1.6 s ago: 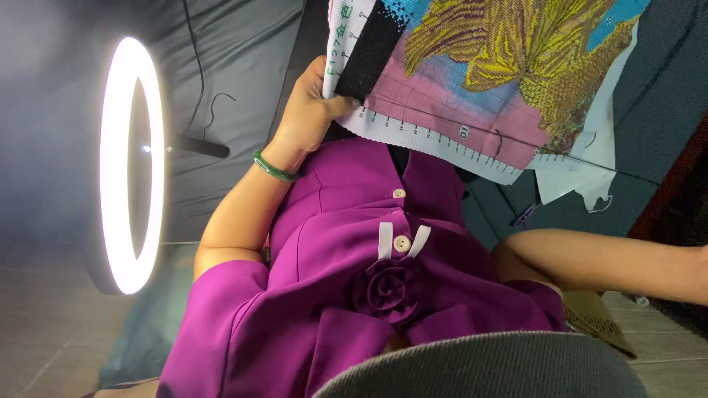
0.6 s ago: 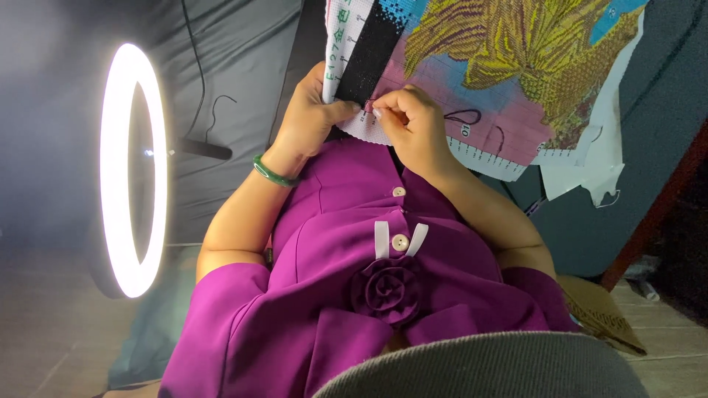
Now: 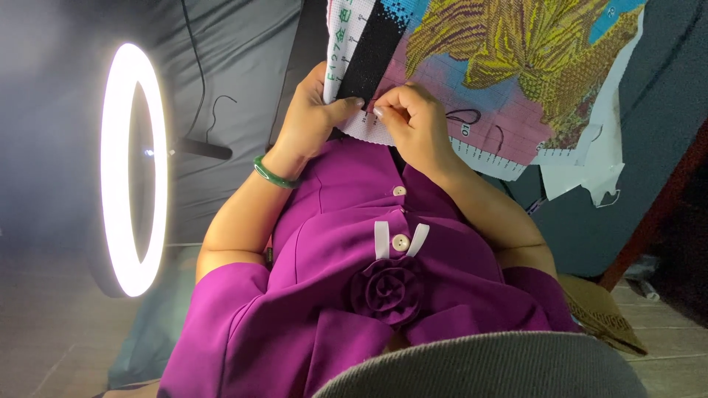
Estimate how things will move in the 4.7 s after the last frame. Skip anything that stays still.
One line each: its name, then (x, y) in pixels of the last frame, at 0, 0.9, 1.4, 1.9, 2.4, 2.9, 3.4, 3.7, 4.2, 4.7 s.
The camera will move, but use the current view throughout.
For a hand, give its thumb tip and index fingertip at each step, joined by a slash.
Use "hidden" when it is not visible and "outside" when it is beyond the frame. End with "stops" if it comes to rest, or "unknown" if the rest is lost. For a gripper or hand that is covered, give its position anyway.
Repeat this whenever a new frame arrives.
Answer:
sewing needle with dark thread: (371, 108) (351, 101) (372, 108) (392, 114) (376, 105) (375, 106) (376, 108) (372, 104) (434, 130) hidden
left hand: (359, 103)/(352, 81) (350, 108)/(341, 76) (352, 104)/(344, 71) (362, 103)/(350, 76) (361, 104)/(353, 79) (363, 105)/(353, 81) (365, 104)/(352, 80) (367, 104)/(353, 76) stops
right hand: (380, 107)/(381, 112) (373, 87)/(360, 107) (681, 160)/(672, 142) (408, 110)/(405, 114) (389, 107)/(383, 105) (387, 109)/(385, 109) (385, 107)/(387, 112) (376, 101)/(390, 87) (482, 133)/(459, 140) unknown

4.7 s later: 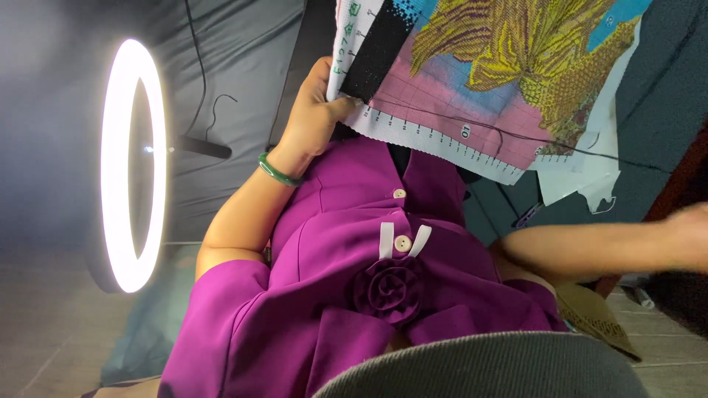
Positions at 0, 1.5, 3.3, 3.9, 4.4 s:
sewing needle with dark thread: hidden (374, 111) (657, 111) (375, 107) (376, 107)
left hand: (357, 105)/(352, 74) (364, 107)/(350, 83) (350, 77)/(358, 70) (366, 105)/(349, 90) (365, 105)/(349, 92)

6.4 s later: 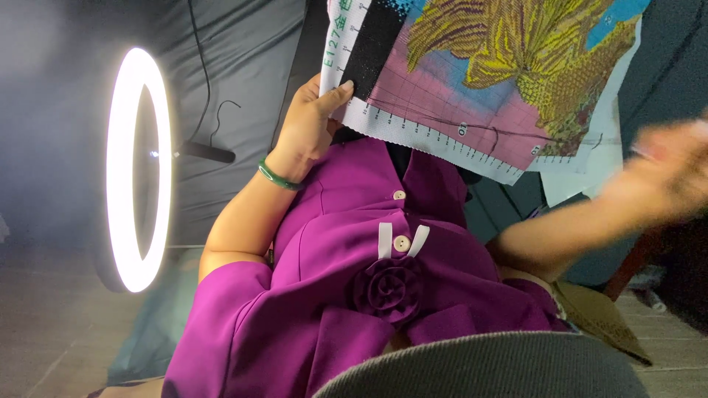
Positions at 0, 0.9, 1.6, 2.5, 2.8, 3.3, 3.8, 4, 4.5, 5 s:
sewing needle with dark thread: (664, 137) (371, 109) (372, 111) (419, 115) (369, 111) (620, 177) (666, 131) (399, 119) (374, 115) (374, 115)
left hand: (352, 84)/(347, 83) (361, 106)/(344, 92) (362, 108)/(349, 91) (360, 104)/(354, 94) (365, 112)/(350, 96) (354, 94)/(350, 85) (358, 95)/(354, 83) (362, 110)/(346, 94) (362, 113)/(348, 96) (366, 113)/(352, 97)
right hand: (675, 134)/(681, 133) (384, 112)/(381, 113) (381, 112)/(383, 116) (453, 110)/(439, 127) (377, 106)/(373, 94) (641, 190)/(609, 194) (654, 141)/(656, 137) (420, 117)/(416, 114) (387, 118)/(382, 116) (383, 118)/(385, 121)

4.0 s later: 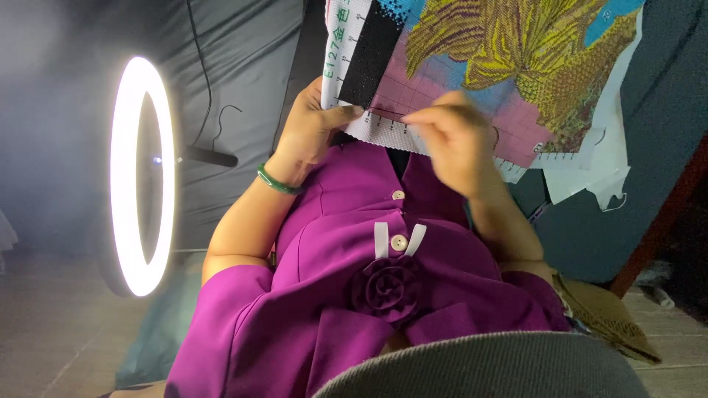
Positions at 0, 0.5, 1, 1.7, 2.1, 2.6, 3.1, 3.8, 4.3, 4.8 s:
sewing needle with dark thread: (399, 121) (374, 117) (374, 117) (363, 113) (450, 133) (402, 147) (366, 157) (397, 97) (384, 127) (378, 128)
left hand: (362, 112)/(346, 96) (362, 114)/(348, 98) (366, 115)/(352, 99) (361, 117)/(341, 97) (357, 115)/(349, 98) (356, 107)/(353, 87) (359, 111)/(352, 92) (360, 115)/(361, 92) (370, 124)/(362, 98) (374, 128)/(362, 108)
right hand: (420, 118)/(416, 116) (387, 120)/(382, 118) (384, 119)/(385, 122) (366, 104)/(360, 93) (486, 133)/(475, 139) outside/(674, 145) (371, 151)/(371, 151) (393, 108)/(394, 111) (381, 140)/(383, 137) (374, 144)/(376, 141)

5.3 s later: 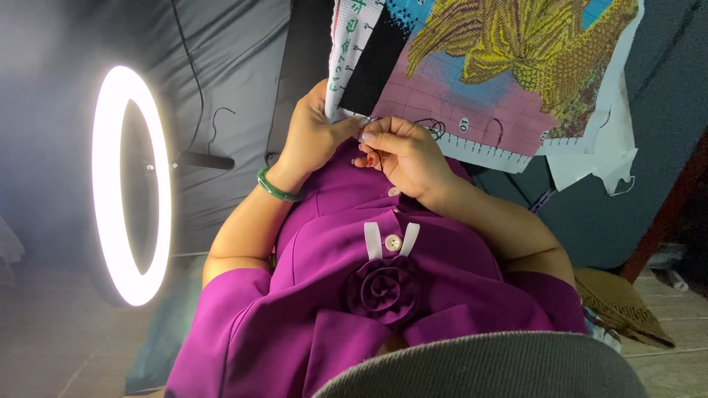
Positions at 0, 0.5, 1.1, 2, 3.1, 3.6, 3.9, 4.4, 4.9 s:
cross-stitch fabric with golden fish pattern: (486, 59) (485, 61) (489, 59) (490, 53) (499, 43) (483, 36) (471, 29) outside outside
sewing needle with dark thread: (367, 125) (367, 127) (368, 126) (375, 121) (380, 96) (587, 113) (553, 104) (508, 94) (389, 54)
left hand: (358, 123)/(352, 104) (358, 125)/(352, 107) (367, 104)/(356, 104) (383, 100)/(368, 98) (367, 86)/(359, 89) (330, 73)/(323, 70) (319, 68)/(316, 57) (321, 62)/(310, 53) (285, 59)/(324, 52)
right hand: (367, 135)/(366, 132) (367, 137)/(366, 133) (367, 135)/(368, 132) (371, 125)/(373, 127) (379, 94)/(383, 85) (676, 95)/(672, 97) unknown

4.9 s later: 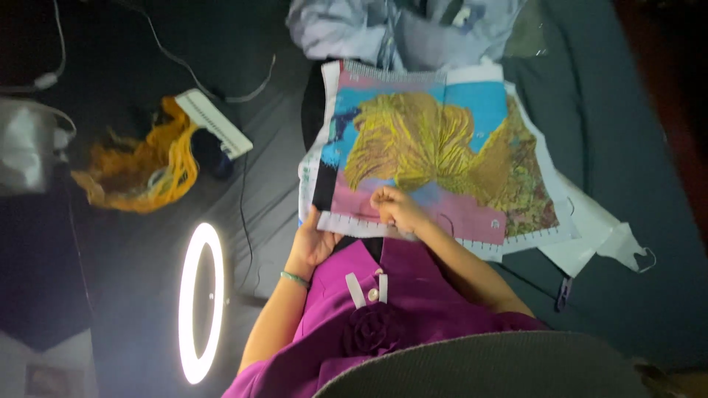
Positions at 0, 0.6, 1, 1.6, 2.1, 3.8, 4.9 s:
cross-stitch fabric with golden fish pattern: (429, 161) (439, 177) (442, 175) (442, 171) (447, 163) (459, 162) hidden
sewing needle with dark thread: (379, 200) (389, 201) (389, 193) (387, 182) (393, 173) hidden hidden
left hand: (312, 205)/(337, 201) (319, 204)/(346, 206) (324, 201)/(343, 194) (324, 188)/(339, 180) (327, 175)/(352, 175) (331, 169)/(361, 184) unknown
right hand: (376, 209)/(372, 202) (383, 201)/(386, 204) (384, 192)/(385, 198) (384, 182)/(387, 187) (389, 174)/(391, 180) (392, 163)/(391, 170) (388, 168)/(405, 178)

